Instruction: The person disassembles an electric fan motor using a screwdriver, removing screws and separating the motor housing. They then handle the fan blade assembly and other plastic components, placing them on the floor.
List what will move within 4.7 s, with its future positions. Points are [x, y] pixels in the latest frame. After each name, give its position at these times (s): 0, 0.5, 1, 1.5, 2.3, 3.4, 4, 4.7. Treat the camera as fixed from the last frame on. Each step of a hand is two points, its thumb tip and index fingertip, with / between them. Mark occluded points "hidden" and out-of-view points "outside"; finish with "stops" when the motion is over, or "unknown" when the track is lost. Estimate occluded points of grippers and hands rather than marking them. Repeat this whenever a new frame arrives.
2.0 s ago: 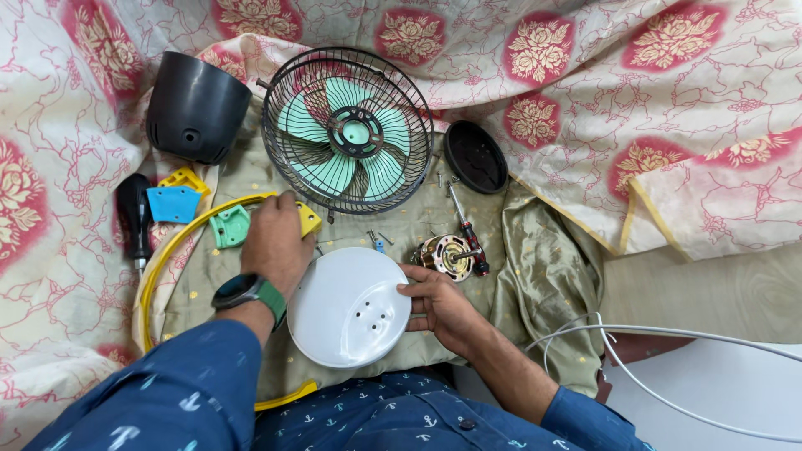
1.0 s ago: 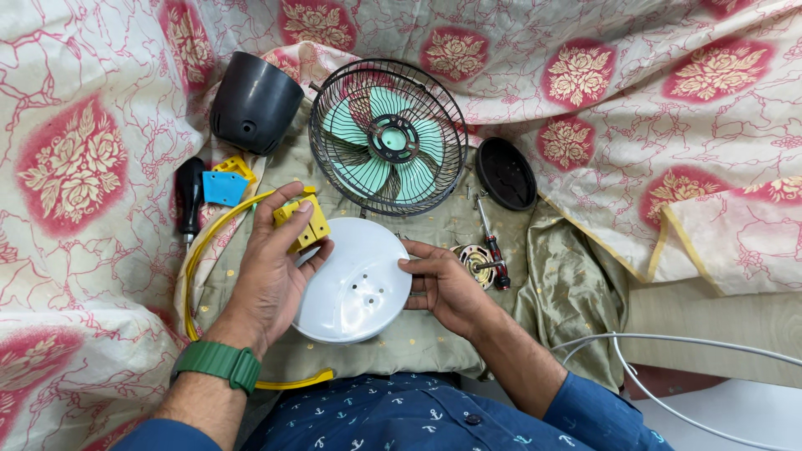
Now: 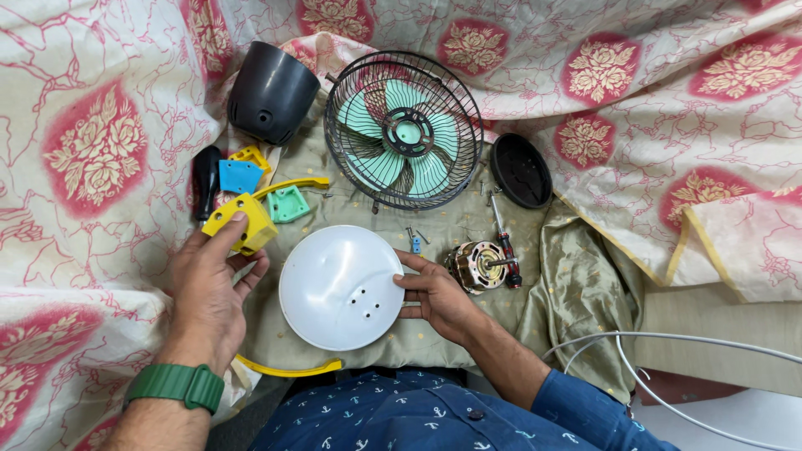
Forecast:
white round base plate: [341, 287] [332, 320] [328, 296] [361, 293] stops
yellow plastic mounting block: [242, 225] [227, 251] [267, 259] [332, 278] [411, 261] [404, 260] [406, 262] [420, 260]
yellow curved plastic arm: [272, 189] [272, 189] [272, 189] [272, 189] [229, 227] [224, 212] [396, 201] [405, 248]
left hand: [241, 220]/[239, 213] [220, 242]/[229, 241] [274, 262]/[246, 247] [343, 297]/[324, 253] [227, 251]/[206, 217] [248, 192]/[243, 176] [415, 141]/[415, 159] [424, 167]/[425, 190]
right hand: [397, 278]/[386, 255] [390, 295]/[376, 276] [380, 273]/[377, 254] [378, 284]/[370, 250] [435, 254]/[402, 227] [402, 276]/[404, 235] [395, 281]/[398, 236] [400, 284]/[411, 228]

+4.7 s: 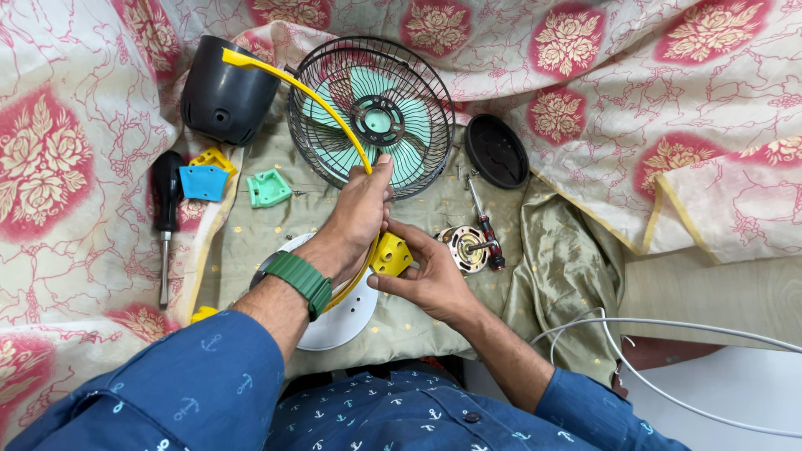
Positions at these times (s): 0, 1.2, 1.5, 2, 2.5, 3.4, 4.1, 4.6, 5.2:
yellow plastic mounting block: [391, 254] [381, 249] [383, 251] [382, 258] [376, 264] [366, 272] [355, 291] stops
yellow curved plastic arm: [373, 244] [365, 238] [366, 236] [363, 248] [394, 225] [347, 280] [332, 310] stops
left hand: [385, 157]/[390, 180] [396, 158]/[367, 165] [399, 163]/[370, 169] [385, 171]/[359, 186] [427, 213]/[387, 202] [254, 239]/[260, 245] [263, 259]/[270, 264] [268, 271]/[262, 275] [318, 302]/[316, 279]
right hand: [371, 282]/[379, 221] [376, 277]/[384, 222] [372, 280]/[382, 224] [378, 264]/[382, 217] [374, 268]/[373, 236] [372, 287]/[381, 249] [359, 316]/[362, 278] stops

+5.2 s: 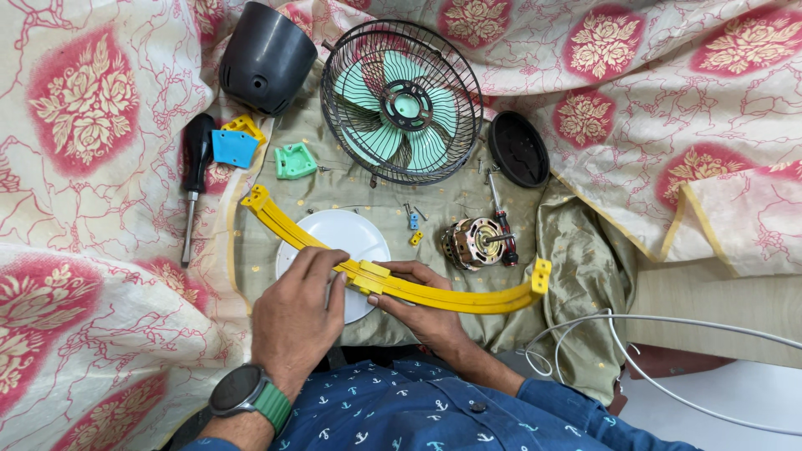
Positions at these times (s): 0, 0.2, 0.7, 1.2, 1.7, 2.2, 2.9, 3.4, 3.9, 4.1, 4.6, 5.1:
white round base plate: [335, 257] [335, 257] [335, 257] [335, 257] [335, 257] [335, 257] [327, 267] [325, 263] hidden [431, 188] [465, 141] [499, 161]
yellow plastic mounting block: [370, 277] [375, 281] [374, 284] [366, 261] [347, 238] [317, 250] [313, 255] [315, 236] [340, 189] [345, 183] [336, 160] [362, 137]
yellow curved plastic arm: [375, 278] [376, 281] [374, 283] [364, 256] [334, 227] [306, 239] [301, 244] [302, 224] [328, 167] [332, 160] [321, 133] [345, 107]
left hand: [343, 279]/[344, 258] [358, 297]/[374, 254] [348, 293]/[365, 262] [357, 283]/[362, 238] [343, 248]/[335, 215] [315, 259]/[298, 225] [313, 261]/[294, 234] [313, 239]/[294, 216] [331, 187]/[333, 174] [336, 180]/[347, 166] [318, 150]/[332, 149] [335, 123]/[358, 134]
right hand: [372, 300]/[378, 267] [374, 301]/[378, 269] [390, 304]/[392, 261] [372, 287]/[393, 262] [337, 298]/[385, 225] [333, 296]/[393, 233] [351, 283]/[388, 259] [378, 252]/[373, 249] [415, 242]/[404, 212] [411, 231]/[396, 201] [447, 188]/[445, 165] [511, 133]/[490, 140]

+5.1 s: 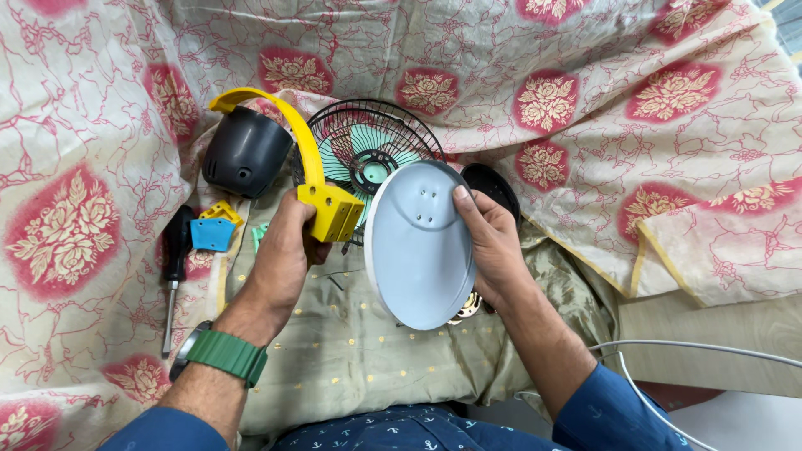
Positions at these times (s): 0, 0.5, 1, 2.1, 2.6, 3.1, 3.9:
white round base plate: [421, 244] [431, 265] [462, 270] [382, 297] [371, 304] [365, 306] [365, 313]
yellow plastic mounting block: [331, 212] [377, 209] [404, 209] hidden hidden hidden hidden
yellow curved plastic arm: [313, 188] [364, 191] [380, 206] [291, 205] [289, 199] [286, 202] [294, 198]
left hand: [305, 203]/[328, 208] [352, 195]/[396, 181] [357, 167]/[414, 186] [311, 203]/[349, 195] [306, 193]/[366, 213] [333, 231]/[364, 215] [347, 208]/[367, 226]
right hand: [464, 192]/[448, 199] [461, 191]/[439, 195] [467, 191]/[439, 190] [426, 201]/[408, 206] [414, 204]/[400, 210] [411, 206]/[398, 210] [410, 209]/[397, 212]

